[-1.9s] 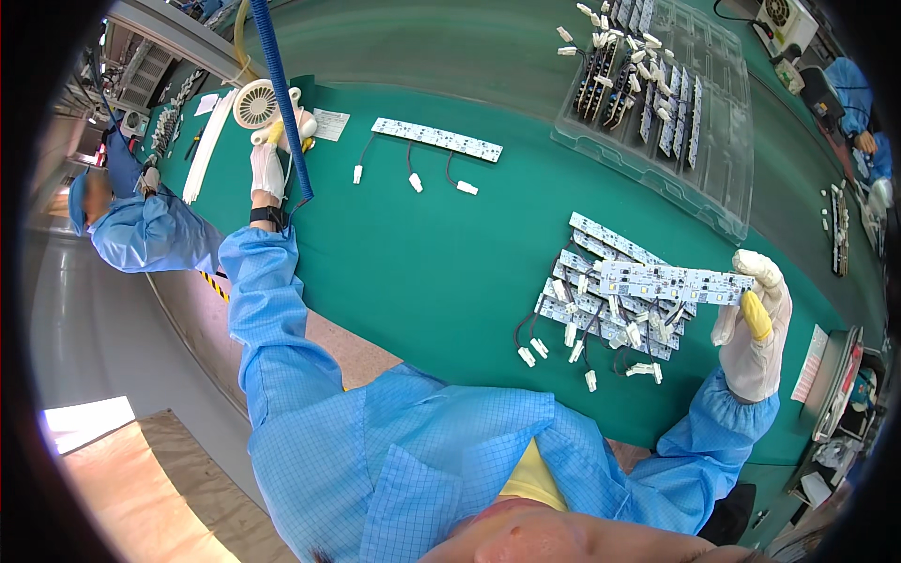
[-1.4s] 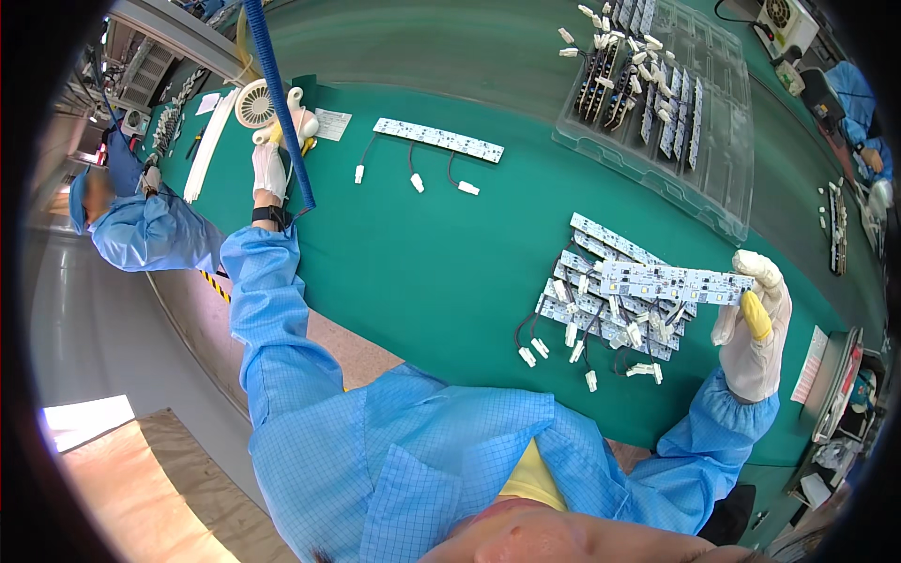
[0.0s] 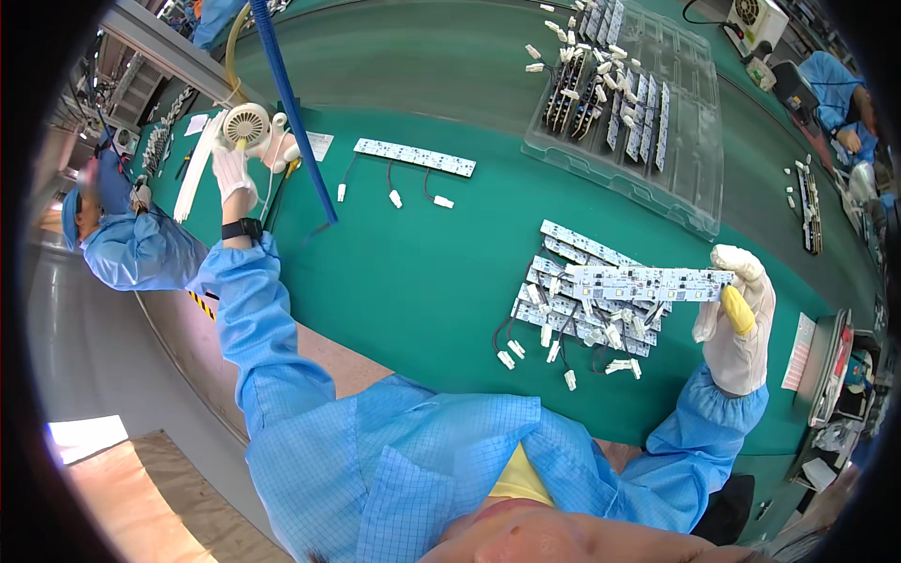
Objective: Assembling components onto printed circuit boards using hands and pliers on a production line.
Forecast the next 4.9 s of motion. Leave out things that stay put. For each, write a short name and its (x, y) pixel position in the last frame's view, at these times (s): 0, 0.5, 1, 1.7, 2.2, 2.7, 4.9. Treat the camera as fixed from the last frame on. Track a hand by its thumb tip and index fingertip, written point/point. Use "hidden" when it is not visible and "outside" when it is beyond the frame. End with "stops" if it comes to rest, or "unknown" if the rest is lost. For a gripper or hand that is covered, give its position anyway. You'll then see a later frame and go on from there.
small white and pink desk fan: (259, 135) (242, 146) (253, 138) (262, 133) stops
short white LED circuit board: (652, 284) (651, 282) (652, 279) (640, 261) (588, 249) (567, 196) (621, 260)
bunch of LED circuit boards: (808, 205) (808, 205) (808, 205) (808, 205) (808, 205) (792, 183) (620, 227)
left hand: (240, 147)/(223, 125) (235, 167)/(234, 162) (244, 156)/(237, 148) (570, 305)/(582, 203) (525, 230)/(529, 208) (508, 170)/(521, 170) (568, 279)/(580, 219)
right hand: (735, 291)/(719, 249) (736, 288)/(710, 239) (742, 288)/(714, 239) (722, 286)/(703, 244) (658, 309)/(661, 242) (780, 214)/(796, 196) (671, 278)/(661, 243)

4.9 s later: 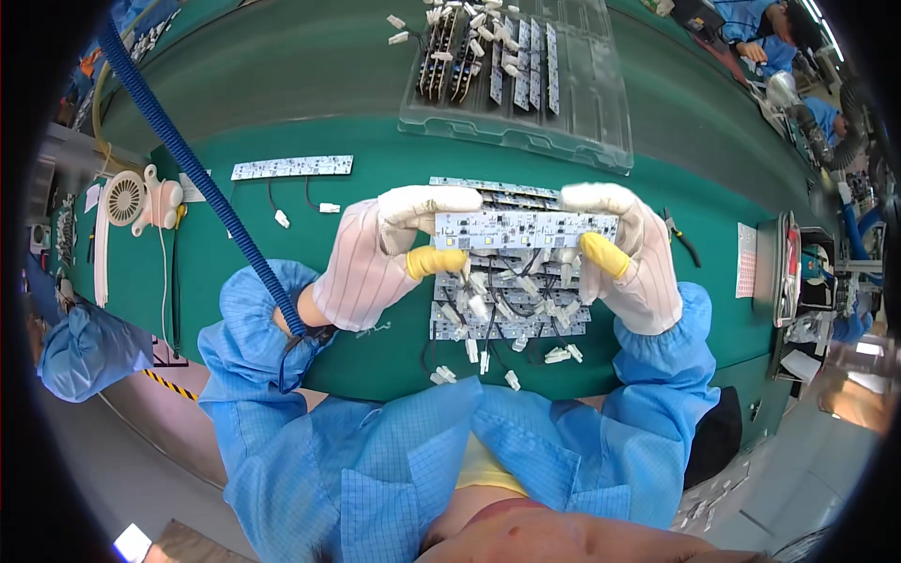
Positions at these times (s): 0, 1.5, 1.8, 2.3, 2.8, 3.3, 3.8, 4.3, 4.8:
short white LED circuit board: (525, 231) (522, 231) (517, 228) (511, 224) (517, 219) (511, 210) (511, 206) (511, 207) (501, 198)
left hand: (469, 269)/(468, 196) (459, 274)/(453, 199) (445, 259)/(451, 188) (436, 232)/(433, 167) (437, 229)/(431, 163) (450, 216)/(448, 158) (448, 203)/(437, 150) (425, 218)/(438, 184) (409, 199)/(429, 173)
right hand: (588, 236)/(569, 197) (619, 245)/(596, 203) (610, 249)/(592, 203) (595, 262)/(584, 205) (609, 252)/(585, 197) (604, 252)/(588, 196) (603, 248)/(585, 193) (626, 220)/(578, 210) (605, 201)/(563, 211)

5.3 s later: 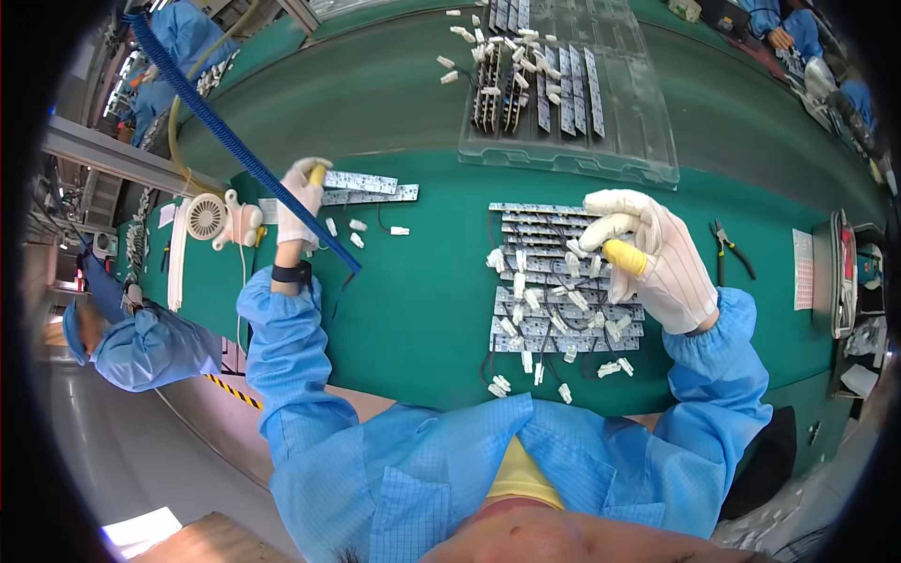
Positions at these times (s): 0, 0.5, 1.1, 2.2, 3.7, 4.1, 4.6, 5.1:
short white LED circuit board: (355, 182) (342, 250) (352, 257) hidden (348, 179) stops
left hand: (320, 168)/(328, 165) (315, 177)/(323, 171) (327, 183)/(338, 178) outside (660, 40)/(686, 51) (602, 10)/(642, 9) (588, 33)/(638, 14) (553, 26)/(635, 24)
right hand: (613, 242)/(597, 206) (613, 245)/(595, 222) (617, 252)/(598, 227) (376, 259)/(408, 229) outside (492, 200)/(411, 165) (497, 192)/(424, 182) (502, 190)/(427, 196)

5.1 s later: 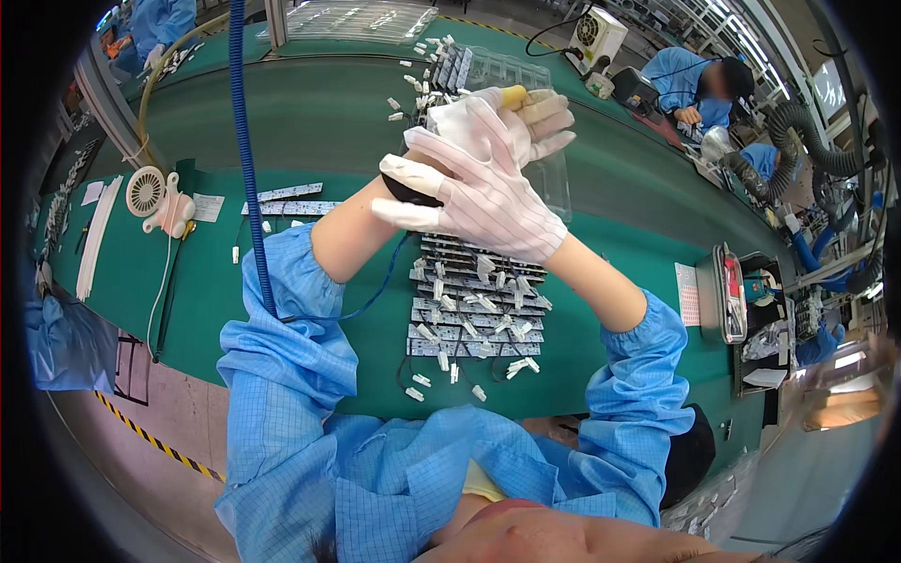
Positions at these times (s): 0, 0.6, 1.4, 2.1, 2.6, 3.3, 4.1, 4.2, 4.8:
left hand: (491, 90)/(552, 95) (491, 120)/(535, 124) (435, 228)/(445, 207) (403, 204)/(414, 189) (424, 226)/(433, 218) (426, 265)/(424, 217) (418, 256)/(420, 206) (417, 252)/(417, 207) (394, 229)/(399, 196)
right hand: (435, 207)/(384, 198) (441, 210)/(428, 168) (458, 241)/(443, 219) (529, 239)/(524, 232) (547, 243)/(544, 222) (578, 232)/(563, 218) (580, 241)/(566, 226) (583, 243)/(567, 224) (571, 247)/(560, 229)

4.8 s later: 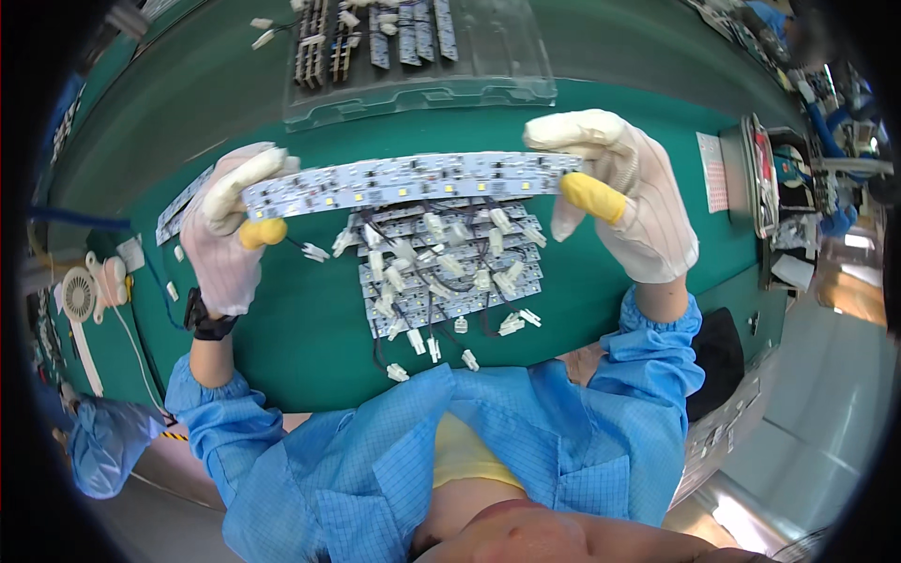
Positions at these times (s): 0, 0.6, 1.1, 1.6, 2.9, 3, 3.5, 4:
long white LED circuit board: (411, 179) (414, 168) (390, 172) (350, 219) (343, 243) (345, 241) (337, 212) (325, 210)
black and yellow cutting pliers: hidden hidden hidden hidden (507, 220) (506, 218) (609, 149) (590, 174)
left hand: (286, 209)/(278, 158) (278, 203)/(269, 146) (287, 233)/(274, 159) (287, 207)/(332, 180) (325, 251)/(344, 213) (320, 247)/(343, 211) (285, 202)/(327, 174) (281, 202)/(318, 172)
right hand: (564, 178)/(541, 133) (572, 183)/(536, 129) (561, 164)/(539, 117) (543, 211)/(568, 112) (512, 241)/(515, 183) (510, 238)/(511, 181) (618, 162)/(622, 138) (555, 401)/(565, 376)

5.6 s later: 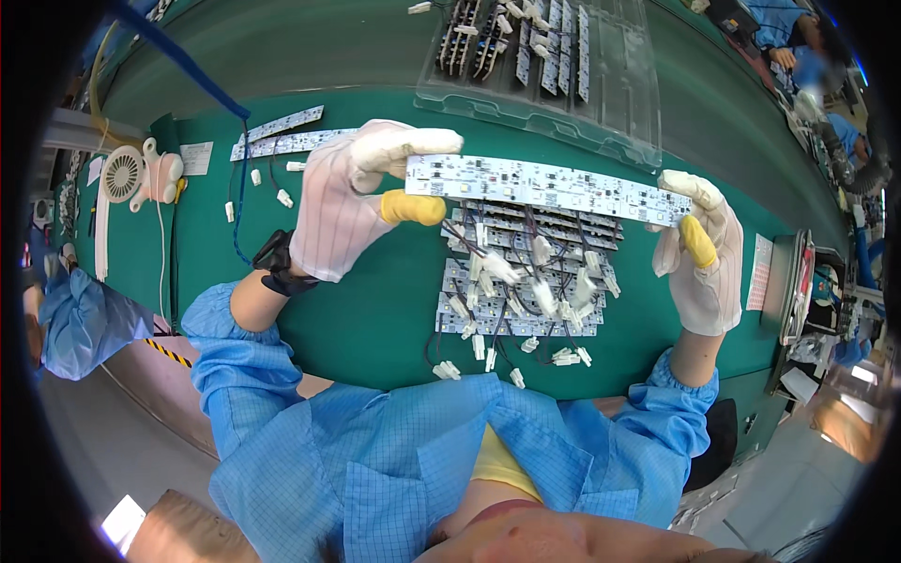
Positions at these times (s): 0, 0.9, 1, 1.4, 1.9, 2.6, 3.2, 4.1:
long white LED circuit board: (549, 187) (563, 190) (559, 187) (547, 190) (538, 174) (543, 185) (547, 167) (483, 158)
left hand: (449, 214)/(448, 140) (422, 160)/(422, 113) (417, 160)/(412, 107) (438, 217)/(447, 140) (426, 163)/(425, 100) (429, 135)/(429, 96) (410, 160)/(423, 138) (369, 105)/(397, 95)
right hand: (696, 233)/(669, 176) (687, 253)/(653, 200) (687, 252)/(659, 196) (676, 223)/(658, 184) (673, 232)/(657, 187) (668, 267)/(640, 201) (673, 200)/(645, 194) (643, 230)/(614, 169)

